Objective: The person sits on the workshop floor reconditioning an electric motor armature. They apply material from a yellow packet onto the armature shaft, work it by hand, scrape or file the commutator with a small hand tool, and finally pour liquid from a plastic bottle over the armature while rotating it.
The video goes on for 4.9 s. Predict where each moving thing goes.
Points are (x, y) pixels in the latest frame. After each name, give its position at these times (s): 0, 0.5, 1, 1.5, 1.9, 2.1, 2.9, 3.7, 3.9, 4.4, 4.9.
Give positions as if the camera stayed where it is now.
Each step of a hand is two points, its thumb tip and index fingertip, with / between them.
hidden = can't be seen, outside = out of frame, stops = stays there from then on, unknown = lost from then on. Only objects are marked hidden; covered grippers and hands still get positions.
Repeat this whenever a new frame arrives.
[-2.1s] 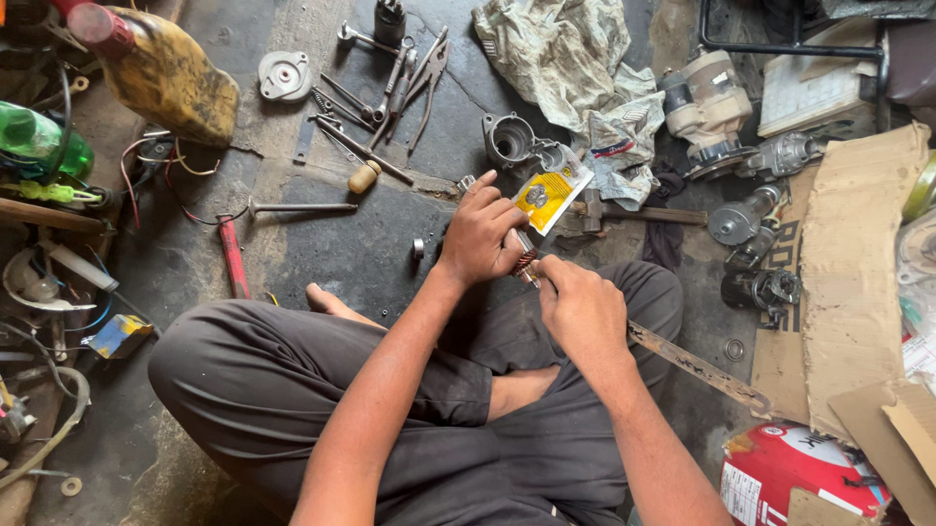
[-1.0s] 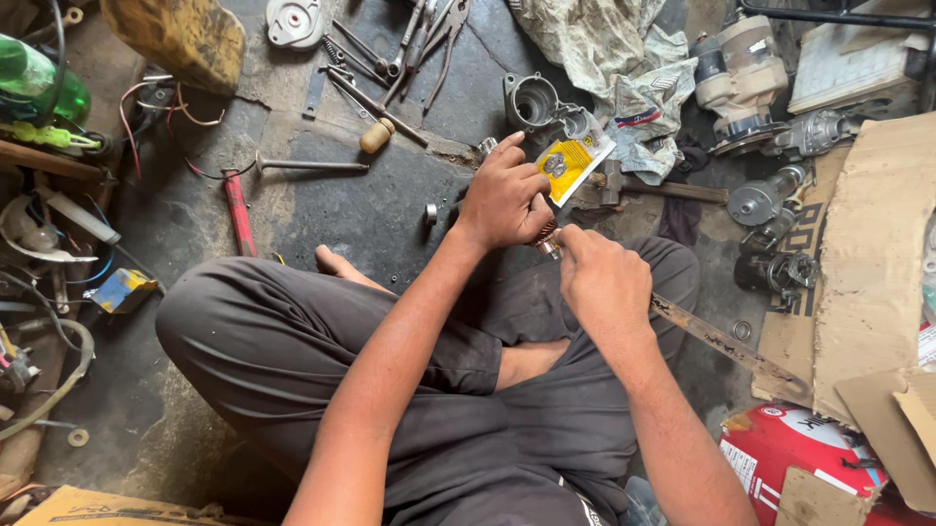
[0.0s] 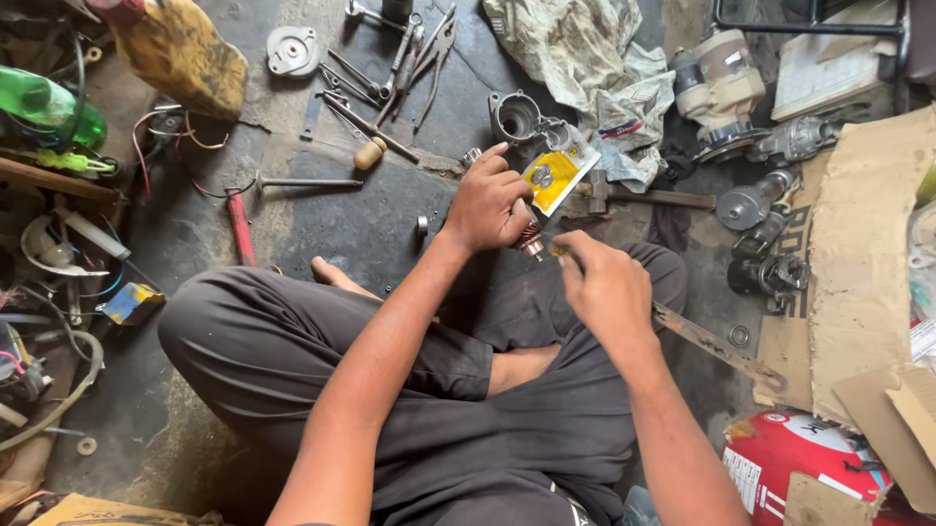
long rusty hacksaw blade: (671, 320) (656, 304) (659, 301) (661, 302) (680, 282) (679, 278) (670, 300) (667, 287) (672, 283) (755, 354) (671, 292)
right hand: (562, 257)/(561, 242) (550, 250)/(549, 239) (546, 250)/(547, 240) (548, 252)/(549, 239) (550, 247)/(546, 241) (554, 248)/(550, 244) (564, 244)/(562, 230) (550, 242)/(550, 235) (551, 242)/(550, 236) (623, 313)/(616, 297) (564, 242)/(562, 228)

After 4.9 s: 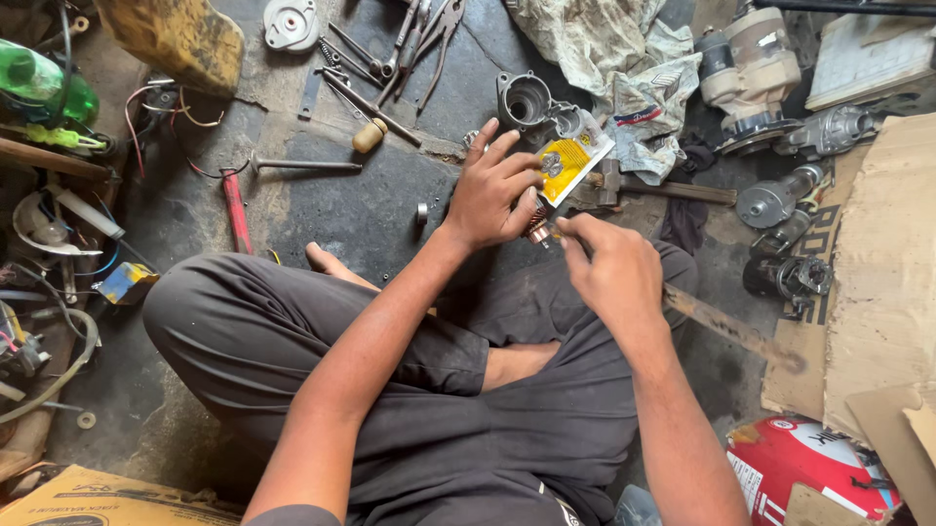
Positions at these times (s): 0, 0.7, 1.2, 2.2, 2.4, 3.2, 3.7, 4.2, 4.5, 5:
long rusty hacksaw blade: (677, 298) (675, 289) (711, 306) (673, 300) (659, 309) (686, 234) (679, 288) (670, 286) (675, 285) (698, 259)
right hand: (566, 239)/(565, 224) (553, 236)/(556, 229) (595, 318)/(591, 312) (556, 238)/(552, 228) (552, 241)/(549, 228) (564, 268)/(569, 269) (563, 232)/(566, 219) (554, 232)/(558, 220) stops

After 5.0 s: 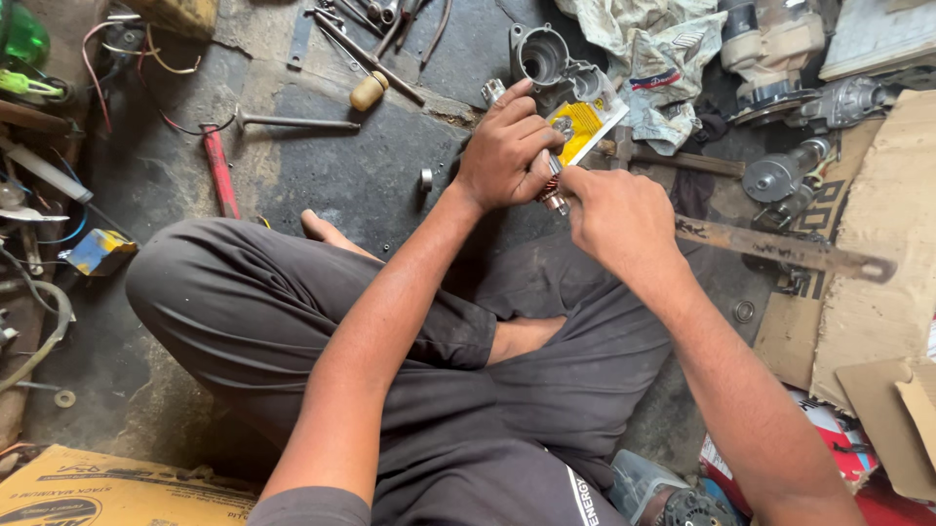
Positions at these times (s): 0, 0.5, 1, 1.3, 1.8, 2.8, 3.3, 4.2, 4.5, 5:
long rusty hacksaw blade: (724, 237) (743, 314) (688, 264) (693, 264) (706, 263) (695, 261) (671, 267) (708, 238) (745, 210) (719, 267)
left hand: (550, 156)/(556, 143) (543, 150)/(551, 135) (540, 148)/(554, 127) (542, 148)/(556, 127) (540, 146)/(555, 124) (545, 146)/(556, 124) (547, 145)/(556, 124) (541, 147)/(551, 131) (548, 142)/(557, 127) (542, 151)/(559, 122)
right hand: (576, 202)/(575, 197) (632, 232)/(647, 198) (576, 199)/(577, 185) (575, 195)/(580, 186) (569, 196)/(574, 193) (568, 197)/(574, 191) (566, 193)/(568, 187) (569, 191)/(578, 185) (585, 235)/(583, 234) (596, 193)/(603, 180)

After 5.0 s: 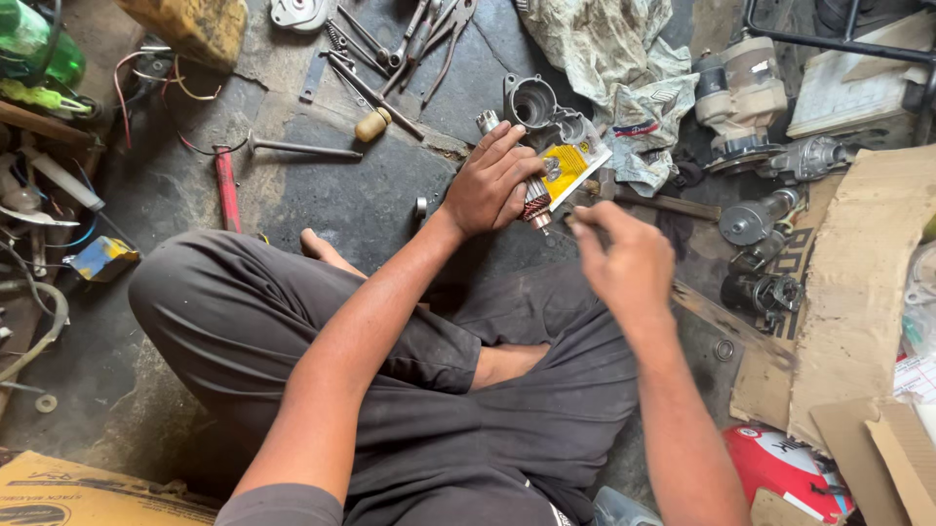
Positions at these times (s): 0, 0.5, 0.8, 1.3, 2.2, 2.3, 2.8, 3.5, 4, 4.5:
long rusty hacksaw blade: (687, 297) (670, 283) (684, 271) (702, 326) (661, 293) (662, 295) (675, 291) (673, 302) (671, 287) (694, 271)
left hand: (527, 184)/(544, 159) (528, 181)/(543, 156) (529, 180)/(545, 155) (532, 177)/(545, 158) (546, 173)/(547, 168) (546, 172)/(546, 168) (548, 173)/(548, 170) (545, 176)/(553, 165) stops
right hand: (576, 225)/(582, 213) (553, 220)/(557, 214) (553, 228)/(557, 222) (594, 249)/(604, 224) (554, 225)/(559, 216) (553, 227)/(560, 218) (554, 224)/(554, 220) (569, 229)/(572, 215) (554, 224)/(562, 213) (557, 225)/(559, 225)

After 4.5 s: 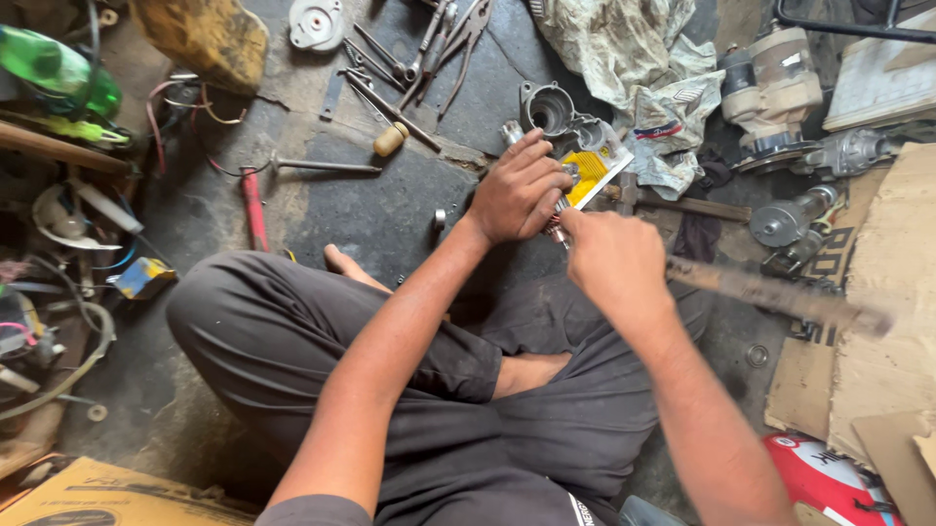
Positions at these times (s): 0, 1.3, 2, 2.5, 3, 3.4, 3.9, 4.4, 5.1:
long rusty hacksaw blade: (721, 281) (669, 229) stops
small piece of dark sandpaper: hidden (618, 196) (564, 234) stops
left hand: (559, 189)/(568, 177) (540, 235)/(581, 185) (575, 205)/(584, 180) stops
right hand: (576, 235)/(578, 235) (599, 202)/(598, 197) (552, 256)/(562, 243) (553, 242)/(563, 226) (549, 241)/(559, 231) (568, 227)/(568, 236) (553, 236)/(562, 235) (564, 227)/(566, 231) (564, 222)/(567, 222)

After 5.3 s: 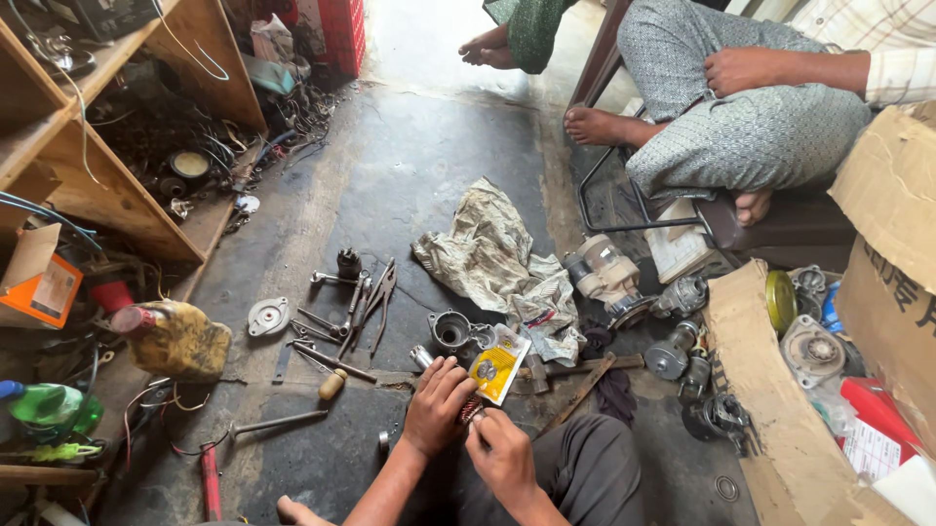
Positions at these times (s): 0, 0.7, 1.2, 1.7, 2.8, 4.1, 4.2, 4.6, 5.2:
copper-wound motor armature: (453, 390) (455, 392) (455, 393) (456, 394) (455, 393) (446, 428) (371, 402) (309, 415) (363, 431)
cast aluminium starter housing: (458, 330) (458, 330) (458, 330) (458, 330) (458, 330) (458, 330) (458, 330) (478, 330) (437, 389)
yellow and white plastic packet: (497, 367) (497, 367) (497, 367) (497, 367) (497, 367) (497, 367) (497, 367) (497, 367) (504, 339)
small piece of dark sandpaper: (477, 418) (481, 419) (479, 419) (483, 421) (481, 424) (521, 378) hidden hidden hidden
left hand: (478, 394)/(476, 375) (481, 395)/(478, 375) (481, 392)/(479, 372) (478, 399)/(480, 377) (475, 402)/(478, 385) (490, 439)/(480, 428) (414, 398)/(400, 387) (340, 406)/(325, 400) (393, 427)/(375, 414)
right hand: (470, 418)/(477, 418) (477, 409)/(479, 411) (471, 422)/(473, 423) (477, 411)/(482, 412) (475, 412)/(475, 415) (501, 382)/(518, 351) (482, 366)/(502, 319) (490, 350)/(508, 319) (508, 324)/(461, 332)

